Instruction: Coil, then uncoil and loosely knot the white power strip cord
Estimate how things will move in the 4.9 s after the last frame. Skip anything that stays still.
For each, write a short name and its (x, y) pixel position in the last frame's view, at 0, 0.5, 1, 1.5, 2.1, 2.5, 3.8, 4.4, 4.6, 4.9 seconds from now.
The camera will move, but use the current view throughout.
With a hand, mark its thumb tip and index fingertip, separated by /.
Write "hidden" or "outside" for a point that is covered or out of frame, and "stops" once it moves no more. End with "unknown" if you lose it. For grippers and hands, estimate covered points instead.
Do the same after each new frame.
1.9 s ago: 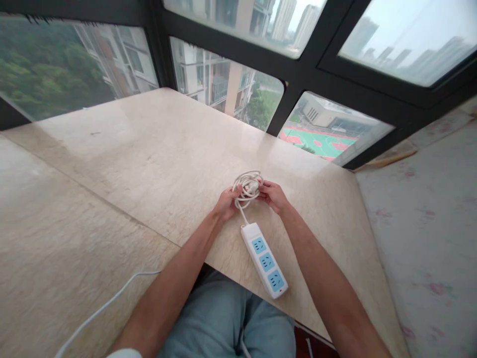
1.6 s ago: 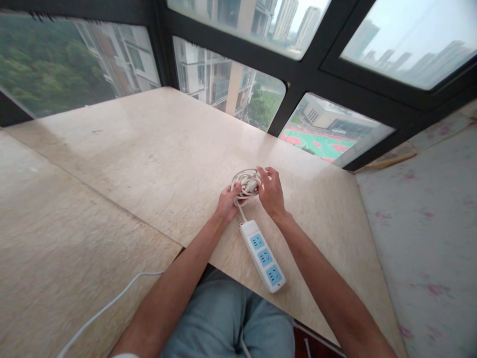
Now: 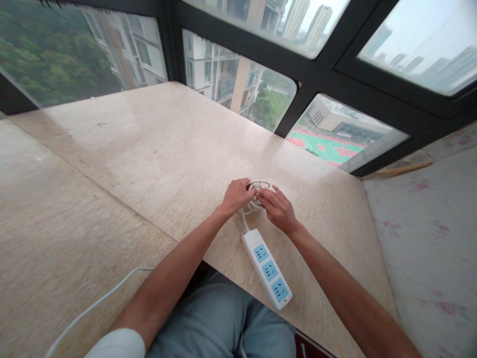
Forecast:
white power strip with blue sockets and cord: (267, 266) (268, 267) (267, 265) (265, 265) (242, 221) (236, 205) (237, 196) stops
left hand: (255, 189)/(251, 194) (260, 190)/(257, 180) (262, 204)/(261, 188) (259, 205)/(256, 188) (207, 188)/(194, 173) (209, 213)/(202, 198) (282, 251)/(288, 250) (281, 254)/(289, 253) stops
right hand: (263, 203)/(253, 199) (269, 199)/(260, 192) (265, 199)/(255, 195) (260, 188)/(261, 182) (257, 236)/(257, 211) (250, 213)/(251, 200) (341, 270)/(331, 268) (342, 270)/(332, 265) (346, 270)/(336, 266) (348, 269)/(341, 265)

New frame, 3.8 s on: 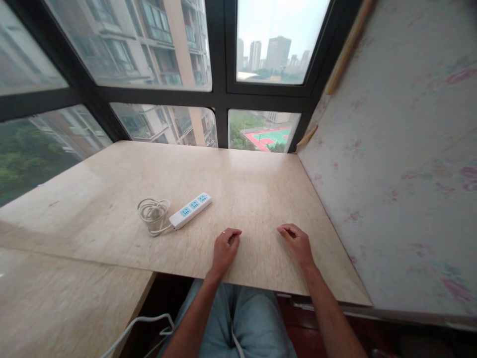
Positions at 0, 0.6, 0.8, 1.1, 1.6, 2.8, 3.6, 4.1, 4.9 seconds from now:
white power strip with blue sockets and cord: (190, 210) (190, 210) (190, 210) (190, 210) (190, 210) (190, 210) (190, 210) (190, 210) (206, 206)
left hand: (235, 237)/(241, 234) (235, 240)/(242, 236) (235, 241)/(242, 236) (234, 240)/(241, 236) (231, 240)/(237, 236) (233, 237)/(239, 235) (232, 239)/(238, 236) (163, 217)/(164, 211) (165, 230)/(167, 235)
right hand: (280, 228)/(279, 231) (284, 228)/(283, 229) (285, 227)/(285, 228) (287, 226)/(288, 226) (286, 226)/(287, 226) (287, 224)/(287, 226) (287, 225)/(287, 226) (284, 228)/(282, 230) (282, 228)/(281, 230)

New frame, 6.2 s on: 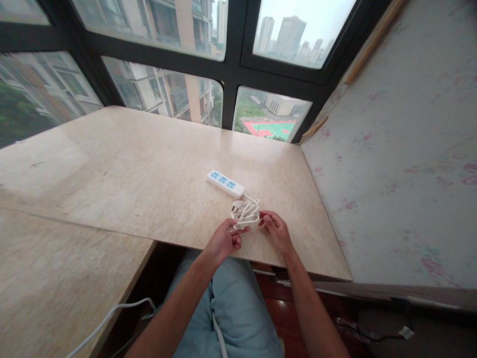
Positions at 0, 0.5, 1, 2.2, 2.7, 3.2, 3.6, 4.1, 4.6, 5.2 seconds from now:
white power strip with blue sockets and cord: (225, 184) (227, 184) (224, 182) (211, 184) (199, 185) (195, 189) (196, 189) (195, 188) (196, 183) (194, 187)
left hand: (238, 221)/(241, 221) (245, 232)/(240, 223) (234, 216)/(237, 217) (228, 217)/(226, 214) (221, 221)/(221, 213) (217, 226)/(219, 217) (218, 227)/(220, 216) (222, 219)/(221, 216) (232, 207)/(230, 204) (228, 211)/(226, 200)
right hand: (266, 215)/(261, 212) (263, 217)/(261, 212) (258, 219)/(252, 210) (293, 226)/(296, 222) (276, 222)/(282, 216) (267, 223)/(269, 219) (261, 225)/(260, 221) (244, 231)/(245, 215) (248, 228)/(254, 210) (249, 235)/(251, 228)

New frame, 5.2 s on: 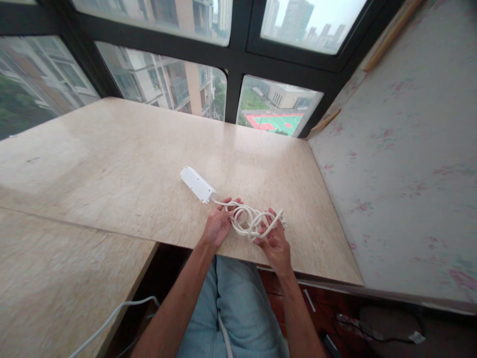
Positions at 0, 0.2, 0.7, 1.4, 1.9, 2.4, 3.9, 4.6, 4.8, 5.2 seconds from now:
white power strip with blue sockets and cord: (198, 185) (189, 192) (185, 189) (169, 189) stops
left hand: (234, 212)/(231, 200) (233, 207)/(228, 192) (221, 186)/(226, 180) (201, 192)/(203, 189) (217, 209)/(214, 199) (250, 219)/(251, 215) (224, 226)/(225, 232) (212, 224)/(210, 228) (213, 223)/(207, 227) (211, 215)/(213, 216)
right hand: (257, 239)/(259, 231) (259, 239)/(261, 232) (300, 229)/(287, 229) (290, 218)/(289, 214) (282, 221)/(280, 230) (264, 224)/(267, 222) (275, 200)/(277, 202) (272, 198)/(274, 201) (272, 199)/(274, 201) (265, 205)/(271, 197)

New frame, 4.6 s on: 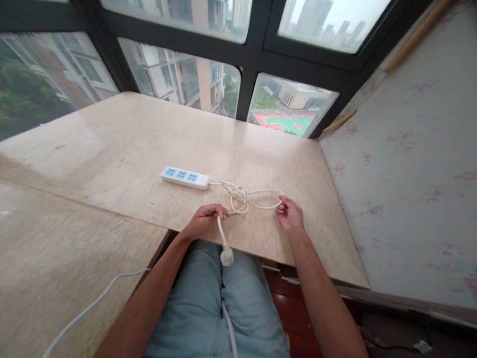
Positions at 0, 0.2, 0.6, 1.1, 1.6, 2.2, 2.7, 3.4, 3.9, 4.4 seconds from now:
left hand: (222, 215)/(219, 219) (223, 215)/(217, 219) (221, 207)/(222, 208) (216, 205)/(216, 197) (225, 191)/(226, 176) (217, 184)/(219, 179) (217, 189)/(213, 192) (220, 189)/(220, 183) (200, 194)/(204, 192) (208, 199)/(212, 190)
right hand: (280, 195)/(282, 199) (280, 196)/(282, 198) (273, 201)/(279, 194) (254, 220)/(254, 209) (221, 231)/(229, 206) (294, 203)/(292, 202) (302, 188)/(299, 189) (291, 195)/(288, 190) (296, 199)/(291, 192) (299, 200)/(292, 195)

